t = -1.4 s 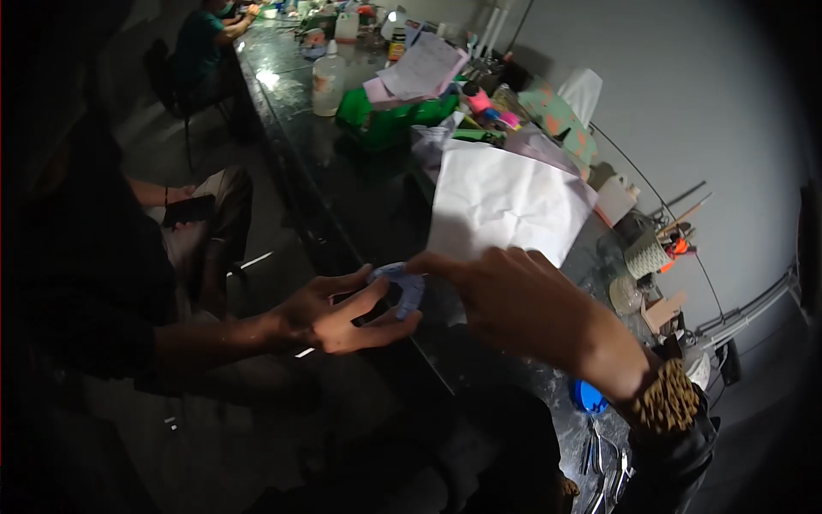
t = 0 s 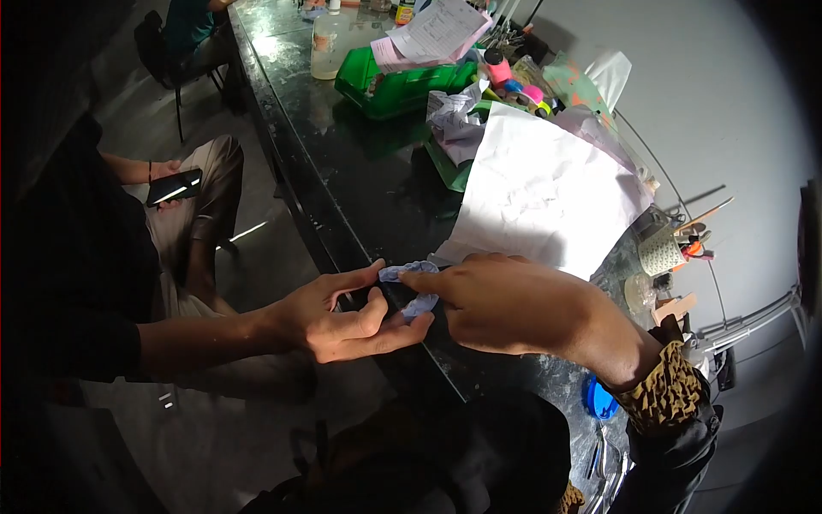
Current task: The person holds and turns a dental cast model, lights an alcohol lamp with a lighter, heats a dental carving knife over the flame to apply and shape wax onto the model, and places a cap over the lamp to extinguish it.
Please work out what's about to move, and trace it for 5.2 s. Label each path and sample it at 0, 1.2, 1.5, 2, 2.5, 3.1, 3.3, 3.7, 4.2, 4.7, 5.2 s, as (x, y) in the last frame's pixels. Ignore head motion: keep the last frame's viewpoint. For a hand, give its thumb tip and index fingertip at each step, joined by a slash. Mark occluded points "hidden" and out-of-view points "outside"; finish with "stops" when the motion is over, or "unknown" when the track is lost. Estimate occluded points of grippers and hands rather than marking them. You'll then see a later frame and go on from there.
round blue plastic dish: (600, 397) (600, 397) (605, 383) (635, 357) stops
glass alcohol lamp: (640, 293) (640, 293) (640, 293) (640, 293) (632, 253) stops
single steel pliers: hidden (609, 444) (609, 444) (609, 444) (609, 444) (609, 444) (609, 444) (609, 444) (598, 450) (653, 485) (621, 510)
bunch of steel pliers: (608, 463) (608, 463) (608, 463) (608, 463) (608, 463) (608, 463) (608, 463) (608, 463) (608, 463) (626, 493) (627, 490)
left hand: (374, 270)/(413, 301) (395, 312)/(420, 321) (386, 307)/(401, 313) (390, 312)/(405, 316) (381, 302)/(409, 321) (393, 352)/(415, 356) (494, 489)/(501, 490) outside outside (605, 499)/(622, 484) (624, 475)/(629, 473)
right hand: (440, 316)/(431, 289) (641, 435)/(669, 382) (597, 409)/(626, 358) (653, 321)/(667, 314) (624, 268)/(638, 262) (634, 306)/(623, 293) (649, 347)/(650, 333) (596, 469)/(620, 445) (597, 463)/(612, 454) (635, 499)/(650, 492) outside

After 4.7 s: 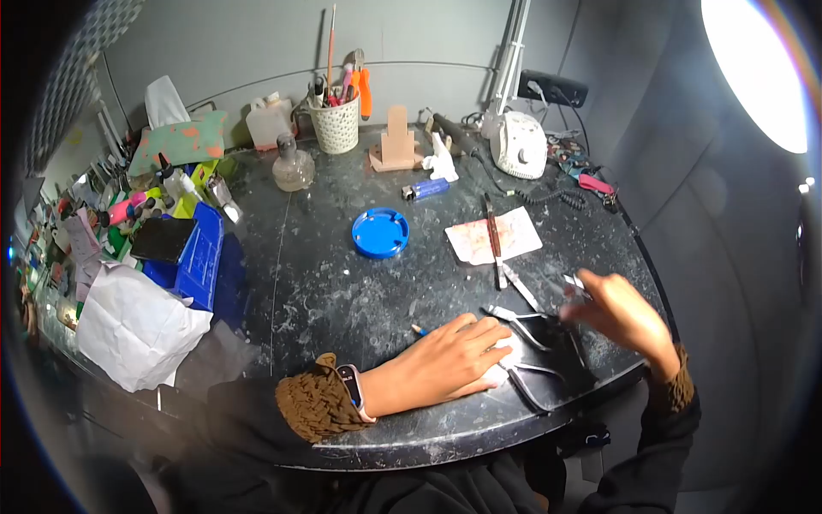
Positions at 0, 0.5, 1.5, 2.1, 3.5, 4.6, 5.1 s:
single steel pliers: (577, 288) (592, 325) (371, 80) (374, 58) hidden hidden hidden
bunch of steel pliers: (524, 352) (530, 339) (406, 388) (325, 271) (295, 275) stops
green plastic bin with papers: (91, 303) (91, 303) (91, 303) (91, 303) (82, 300) (62, 337) (62, 337)
left hand: (499, 383)/(505, 349) (501, 334)/(507, 324) (368, 404)/(371, 386) (294, 266)/(301, 258) (94, 324)/(87, 316) (86, 341)/(73, 338) unknown
right hand: (569, 326)/(583, 297) (596, 336)/(607, 326) (360, 82)/(367, 82) (353, 37)/(366, 48) (68, 209)/(60, 205) (48, 295)/(38, 272) unknown

